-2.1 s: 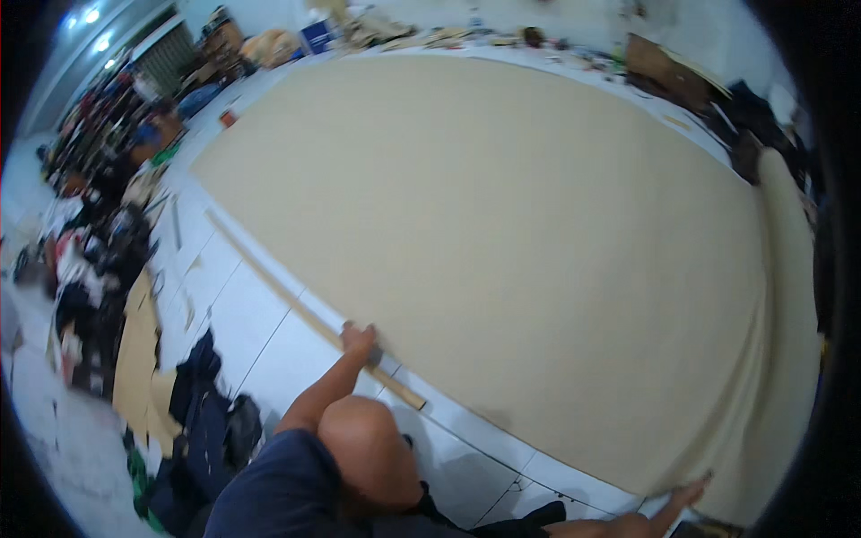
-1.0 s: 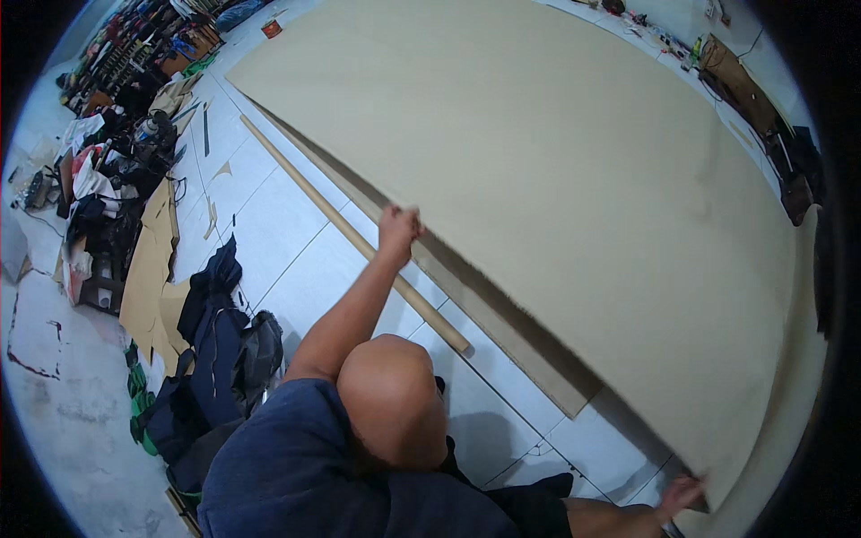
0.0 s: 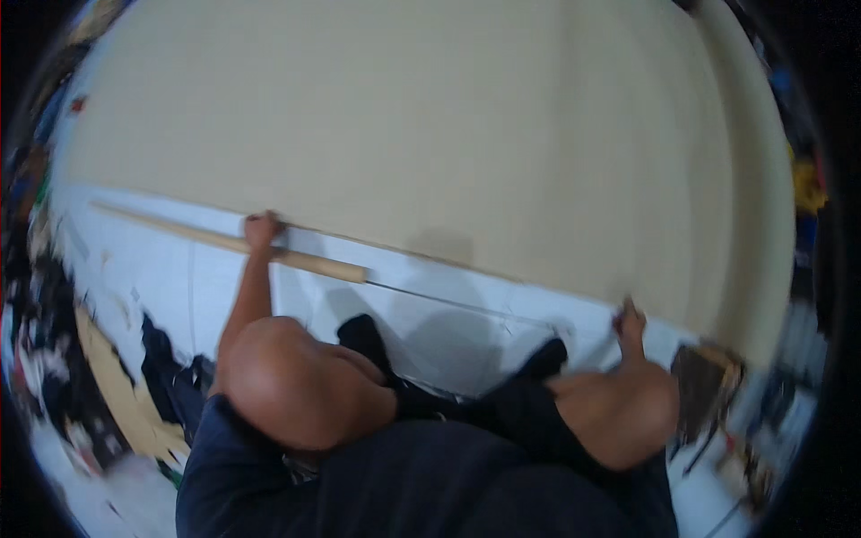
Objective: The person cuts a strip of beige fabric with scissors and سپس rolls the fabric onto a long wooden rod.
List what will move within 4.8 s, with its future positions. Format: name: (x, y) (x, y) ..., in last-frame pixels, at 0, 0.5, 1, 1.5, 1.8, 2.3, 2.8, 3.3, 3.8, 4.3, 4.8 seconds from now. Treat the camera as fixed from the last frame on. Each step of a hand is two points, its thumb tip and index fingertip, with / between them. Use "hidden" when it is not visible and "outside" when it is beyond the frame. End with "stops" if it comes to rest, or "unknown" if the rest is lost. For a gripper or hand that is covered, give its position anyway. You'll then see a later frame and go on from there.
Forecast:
large beige fabric sheet: (404, 101) (510, 145) (313, 54) stops
long tan rod: (229, 242) (229, 242) (229, 242) (229, 242) (229, 242) (242, 172) (333, 75) (582, 55) (393, 37) (199, 160) (193, 124)
left hand: (320, 224)/(313, 223) (311, 212)/(307, 217) (358, 223)/(326, 201) (374, 219)/(338, 197) (291, 240)/(260, 250) (293, 184)/(292, 192) (318, 191)/(287, 186) (314, 192)/(284, 186) (254, 172)/(233, 180) (267, 172)/(244, 180) (267, 176)/(246, 183)
right hand: (647, 319)/(643, 336) (643, 323)/(640, 337) (648, 294)/(659, 298) (498, 251)/(519, 223) (536, 250)/(563, 236) (383, 236)/(381, 202) (445, 163)/(446, 138) (598, 216)/(615, 204) (473, 183)/(491, 157) (269, 171)/(262, 151) (266, 121)/(262, 109)

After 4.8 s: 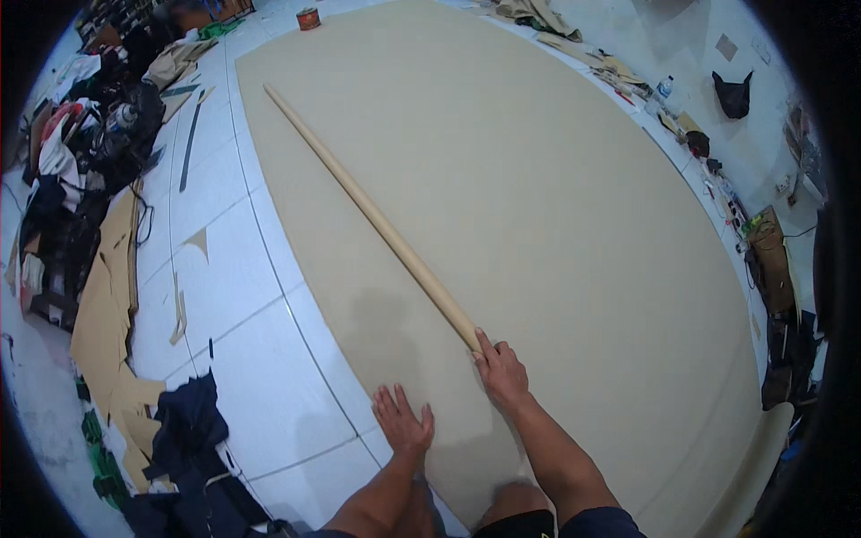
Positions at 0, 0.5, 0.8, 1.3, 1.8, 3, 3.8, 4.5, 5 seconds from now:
long tan rod: (383, 229) (444, 121) (514, 83) (406, 87) (361, 86) (620, 254) (699, 483) (450, 468) (401, 500)
left hand: (428, 408)/(399, 389) (428, 250)/(397, 234) (427, 261)/(397, 243) (428, 269)/(397, 252) (424, 270)/(393, 251) (422, 296)/(398, 268) (432, 407)/(411, 380) (395, 392)/(378, 369) (394, 492)/(387, 490)
right hand: (478, 360)/(482, 333) (523, 214)/(525, 197) (554, 157)/(559, 147) (439, 159)/(446, 143) (404, 128)/(408, 115) (592, 416)/(611, 399) outside outside/(534, 529) outside

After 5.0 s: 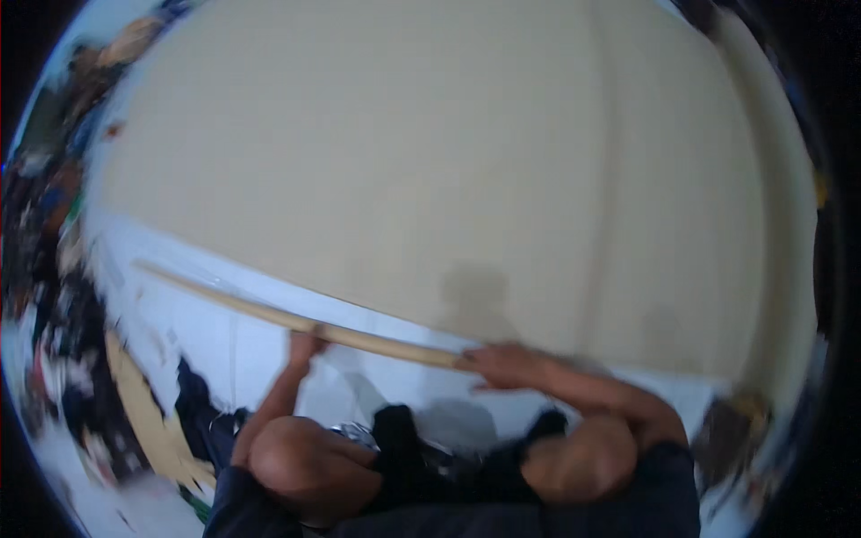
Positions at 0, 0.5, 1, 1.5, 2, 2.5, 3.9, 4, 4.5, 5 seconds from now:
large beige fabric sheet: (417, 148) (417, 148) (417, 148) (521, 176) (529, 177) (530, 176) (523, 167) (520, 162) (526, 156) (517, 133)
long tan rod: (303, 324) (288, 311) stops
black scissors: hidden (632, 439) (618, 443) (601, 429) (600, 413) (569, 402) (559, 352) (560, 353) (568, 332) (581, 305)
left hand: (324, 332)/(323, 336) (415, 305)/(427, 272) (546, 364)/(568, 347) (551, 348)/(556, 338) (556, 357)/(561, 344) (556, 352)/(561, 349) (549, 357)/(557, 350) (544, 360)/(555, 348) (534, 375)/(551, 347) (526, 379)/(543, 350)
right hand: (473, 388)/(460, 365) (623, 434)/(629, 441) (593, 447)/(602, 452) (575, 495)/(569, 496) (586, 465)/(586, 444) (559, 439)/(550, 439) (543, 378)/(538, 391) (544, 378)/(541, 391) (556, 353)/(546, 365) (565, 317)/(554, 344)

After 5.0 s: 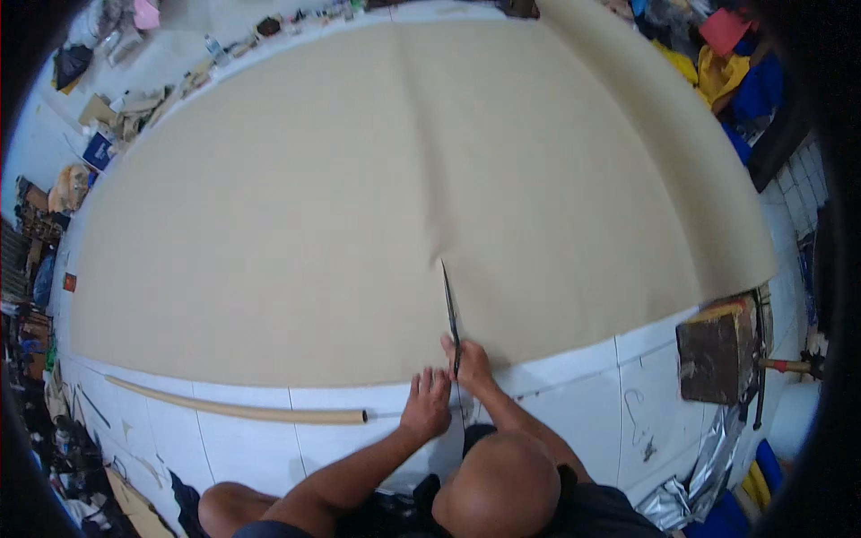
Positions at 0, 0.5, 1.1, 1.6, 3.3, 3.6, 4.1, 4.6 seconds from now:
large beige fabric sheet: (350, 208) (351, 205) (347, 209) (350, 196) (323, 213) stops
black scissors: (453, 323) (446, 284) (442, 257) (437, 233) (419, 159) (420, 160) (418, 150) (412, 118)
left hand: (439, 407)/(441, 376) (443, 411)/(444, 370) (450, 409)/(450, 365) (454, 407)/(458, 374) (426, 237)/(394, 207) (429, 235)/(397, 206) (433, 249)/(400, 221) (434, 258)/(400, 231)
right hand: (438, 339)/(447, 367) (435, 300)/(446, 325) (431, 269)/(443, 296) (427, 246)/(439, 269) (407, 164)/(416, 186) (411, 167)/(418, 189) (409, 162)/(416, 182) (403, 129)/(411, 146)

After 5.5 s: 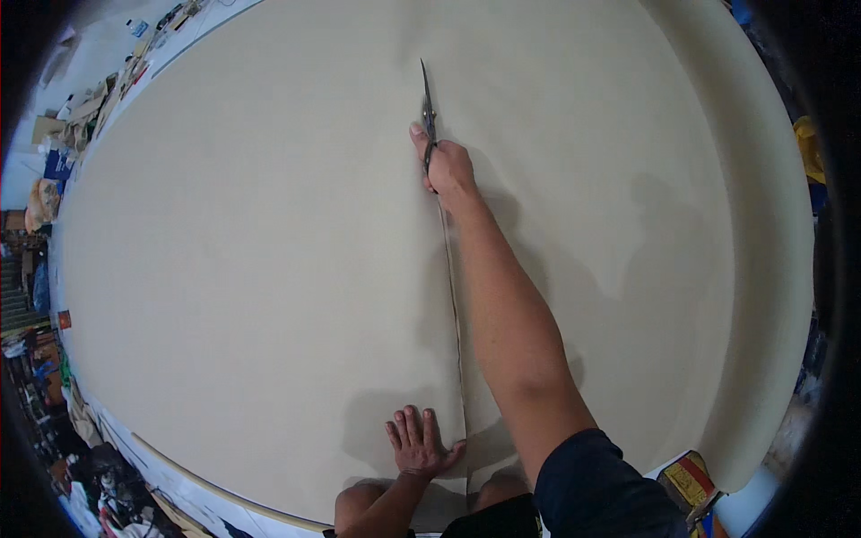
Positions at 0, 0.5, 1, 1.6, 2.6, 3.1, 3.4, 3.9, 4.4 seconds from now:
black scissors: (428, 118) (423, 125) (425, 104) (413, 47) outside outside outside (558, 334) (557, 285)
left hand: (460, 442)/(422, 411) (383, 203)/(353, 178) (383, 168)/(354, 144) (384, 182)/(354, 155) (392, 193)/(362, 169) (394, 197)/(363, 172) (399, 196)/(367, 171) (406, 178)/(373, 152) (366, 309)/(350, 284)
right hand: (411, 132)/(425, 168) (413, 140)/(428, 170) (419, 120)/(427, 158) (405, 59)/(417, 90) outside/(405, 15) outside outside/(424, 17) (539, 349)/(569, 336) (536, 323)/(570, 308)

